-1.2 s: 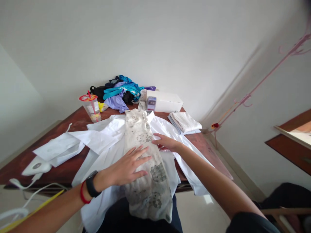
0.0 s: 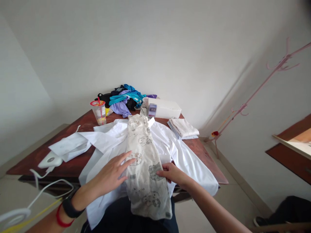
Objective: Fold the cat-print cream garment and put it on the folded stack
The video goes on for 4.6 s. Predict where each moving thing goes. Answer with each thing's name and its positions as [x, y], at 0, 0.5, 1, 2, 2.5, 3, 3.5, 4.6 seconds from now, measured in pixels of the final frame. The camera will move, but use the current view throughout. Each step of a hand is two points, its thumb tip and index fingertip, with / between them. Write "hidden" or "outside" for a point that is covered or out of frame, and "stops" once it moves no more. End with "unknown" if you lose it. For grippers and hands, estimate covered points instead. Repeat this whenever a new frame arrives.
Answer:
cat-print cream garment: [146, 167] [149, 164] [146, 163] [142, 157] [142, 155] [144, 179] [141, 161] [142, 165]
left hand: [122, 175]/[136, 160] [132, 176]/[147, 173] [137, 177]/[146, 171] [134, 183]/[136, 186] [136, 174]/[137, 179] unknown
right hand: [155, 173]/[155, 175] [156, 149]/[146, 156] [158, 142]/[148, 144] [176, 179]/[164, 163] [158, 174]/[162, 170] [183, 213]/[175, 204] [153, 148]/[152, 143] [153, 157]/[154, 163]

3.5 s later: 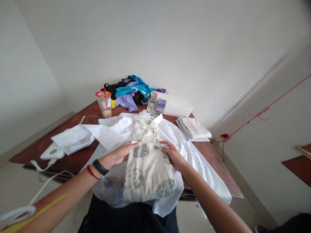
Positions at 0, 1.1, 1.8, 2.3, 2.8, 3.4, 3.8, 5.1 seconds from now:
cat-print cream garment: [147, 163] [148, 168] [148, 168] [148, 167] [147, 170] [148, 136] [147, 137] [146, 137]
left hand: [143, 143]/[143, 145] [138, 165]/[140, 159] [120, 180]/[137, 176] [129, 181]/[143, 178] [134, 181]/[143, 167] [143, 134]/[139, 128] [141, 137]/[132, 125] [152, 134]/[153, 129]
right hand: [161, 149]/[159, 143] [161, 160]/[160, 166] [162, 164]/[163, 165] [177, 193]/[161, 176] [162, 193]/[156, 169] [161, 128]/[156, 131] [157, 133]/[154, 134] [140, 140]/[141, 127]

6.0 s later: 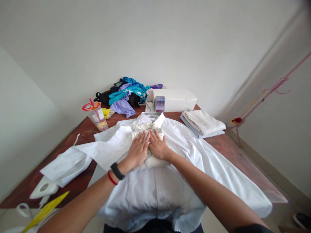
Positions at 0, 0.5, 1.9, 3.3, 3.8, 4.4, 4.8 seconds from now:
left hand: [148, 142]/[149, 134] [149, 144]/[150, 134] [144, 123]/[138, 117] [137, 118]/[141, 113] [147, 128]/[148, 117] [146, 129]/[146, 112] [143, 127]/[145, 116]
right hand: [149, 144]/[147, 132] [148, 141]/[150, 133] [165, 131]/[165, 126] [168, 127]/[168, 122] [167, 127]/[166, 119] stops

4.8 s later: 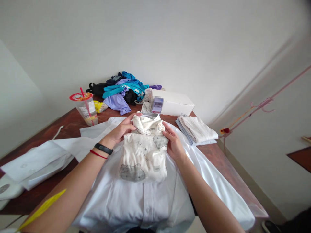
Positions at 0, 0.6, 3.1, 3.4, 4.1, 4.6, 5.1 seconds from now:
left hand: [137, 127]/[142, 115] [137, 117]/[140, 118] [142, 134]/[144, 130] [144, 125]/[147, 127] [138, 126]/[142, 126] [136, 116]/[135, 114] unknown
right hand: [163, 131]/[163, 122] [166, 128]/[164, 126] [163, 131]/[161, 128] [163, 131]/[161, 125] [161, 131]/[160, 124] [153, 135]/[158, 127] [153, 139]/[158, 130]

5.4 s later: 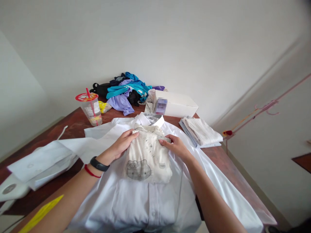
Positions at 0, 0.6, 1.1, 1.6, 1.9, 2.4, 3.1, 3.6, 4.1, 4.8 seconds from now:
cat-print cream garment: [148, 155] [148, 151] [148, 149] [151, 151] [148, 155] [150, 158] [219, 132] [205, 129] [203, 128] [201, 130]
left hand: [141, 133]/[140, 134] [141, 133]/[133, 127] [142, 141]/[134, 127] [142, 136]/[145, 139] [145, 144]/[147, 134] [145, 141]/[149, 133] [210, 114]/[204, 114] [202, 124]/[186, 117] [201, 126]/[183, 118] [163, 142]/[163, 141]
right hand: [160, 140]/[163, 142] [159, 133]/[162, 134] [159, 133]/[161, 133] [156, 136]/[161, 133] [154, 136]/[159, 131] [163, 137]/[158, 142] [219, 114]/[215, 117] [202, 120]/[203, 122] [200, 118]/[201, 114] [190, 126]/[193, 119]

